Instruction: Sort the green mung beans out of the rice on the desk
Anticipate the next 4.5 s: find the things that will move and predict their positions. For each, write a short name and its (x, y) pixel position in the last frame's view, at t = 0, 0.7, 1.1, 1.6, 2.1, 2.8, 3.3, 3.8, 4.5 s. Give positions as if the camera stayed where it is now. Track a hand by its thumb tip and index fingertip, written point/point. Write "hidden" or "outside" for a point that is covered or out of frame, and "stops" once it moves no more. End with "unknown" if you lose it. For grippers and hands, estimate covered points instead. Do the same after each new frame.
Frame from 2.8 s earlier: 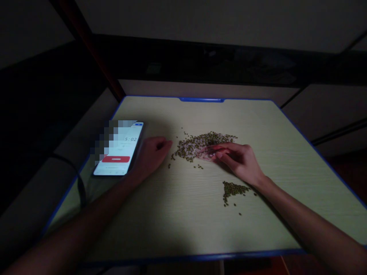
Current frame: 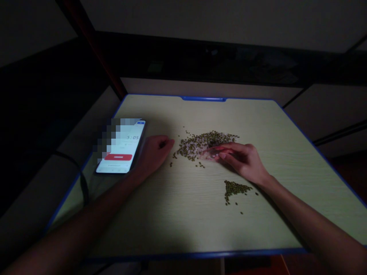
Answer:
pink transparent protractor: (213, 154) (211, 157) (209, 155) (210, 152) (208, 151) (208, 155) (206, 159) (207, 157) (208, 154)
right hand: (219, 155)/(213, 151) (218, 158)/(211, 153) (215, 157)/(208, 153) (217, 154)/(211, 150) (216, 153)/(209, 149) (214, 156)/(208, 153) (213, 158)/(205, 155) (214, 158)/(207, 154) (216, 155)/(210, 150)

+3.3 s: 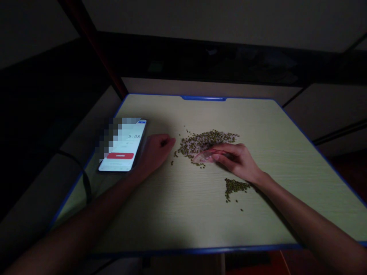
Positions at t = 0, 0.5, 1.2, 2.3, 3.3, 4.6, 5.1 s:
right hand: (213, 157)/(205, 154) (214, 156)/(208, 153) (216, 153)/(210, 149) (212, 157)/(206, 152) (213, 154)/(207, 150) (213, 160)/(204, 159) (214, 162)/(206, 162)

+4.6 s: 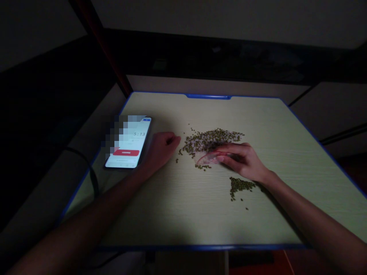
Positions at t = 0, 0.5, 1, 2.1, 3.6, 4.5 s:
pink transparent protractor: (210, 159) (212, 162) (210, 159) (205, 157) (206, 151) (201, 158)
right hand: (218, 158)/(209, 157) (219, 160)/(211, 160) (218, 159)/(210, 159) (213, 158)/(207, 152) (214, 153)/(206, 148) (212, 163)/(203, 163)

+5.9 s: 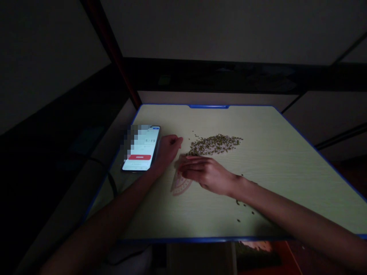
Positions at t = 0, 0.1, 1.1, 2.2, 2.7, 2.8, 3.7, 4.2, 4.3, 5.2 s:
pink transparent protractor: (182, 177) (181, 176) (184, 179) (184, 177) (189, 175) (189, 176) (192, 177) (190, 174) (188, 176) (186, 175)
right hand: (188, 173)/(179, 178) (186, 173)/(178, 177) (187, 183)/(182, 183) (188, 182)/(184, 181) (194, 179)/(187, 178) (195, 179)/(188, 176) (199, 180)/(191, 178) (198, 179)/(191, 177) (196, 181)/(190, 180) (187, 182)/(184, 179)

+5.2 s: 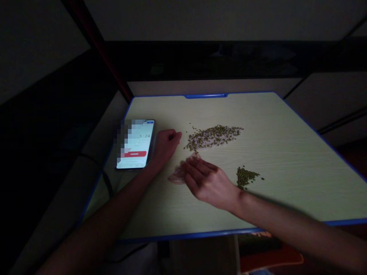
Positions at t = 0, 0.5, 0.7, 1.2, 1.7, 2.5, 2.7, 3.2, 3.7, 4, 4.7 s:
pink transparent protractor: (184, 170) (185, 169) (186, 169) (190, 169) (205, 177) (194, 170) (194, 169) (196, 167) (197, 166) (198, 165) (203, 171)
right hand: (185, 177)/(183, 174) (188, 176)/(184, 173) (188, 176)/(185, 173) (193, 177)/(188, 173) (212, 184)/(202, 180) (196, 177)/(191, 174) (196, 176)/(192, 172) (195, 175)/(192, 170) (194, 173)/(192, 168) (193, 172)/(193, 167) (206, 177)/(200, 173)

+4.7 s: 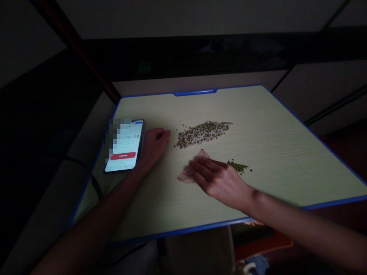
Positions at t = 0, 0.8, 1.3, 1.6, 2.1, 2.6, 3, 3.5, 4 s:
pink transparent protractor: (193, 168) (203, 156) (205, 156) (207, 156) (232, 143) (211, 142) (208, 157) (219, 155) (221, 158)
right hand: (196, 173)/(190, 171) (215, 161)/(207, 162) (206, 160)/(205, 159) (217, 160)/(210, 161) (250, 140)/(236, 138) (230, 143)/(214, 141) (222, 156)/(209, 157) (232, 154)/(218, 154) (237, 158)/(218, 156)

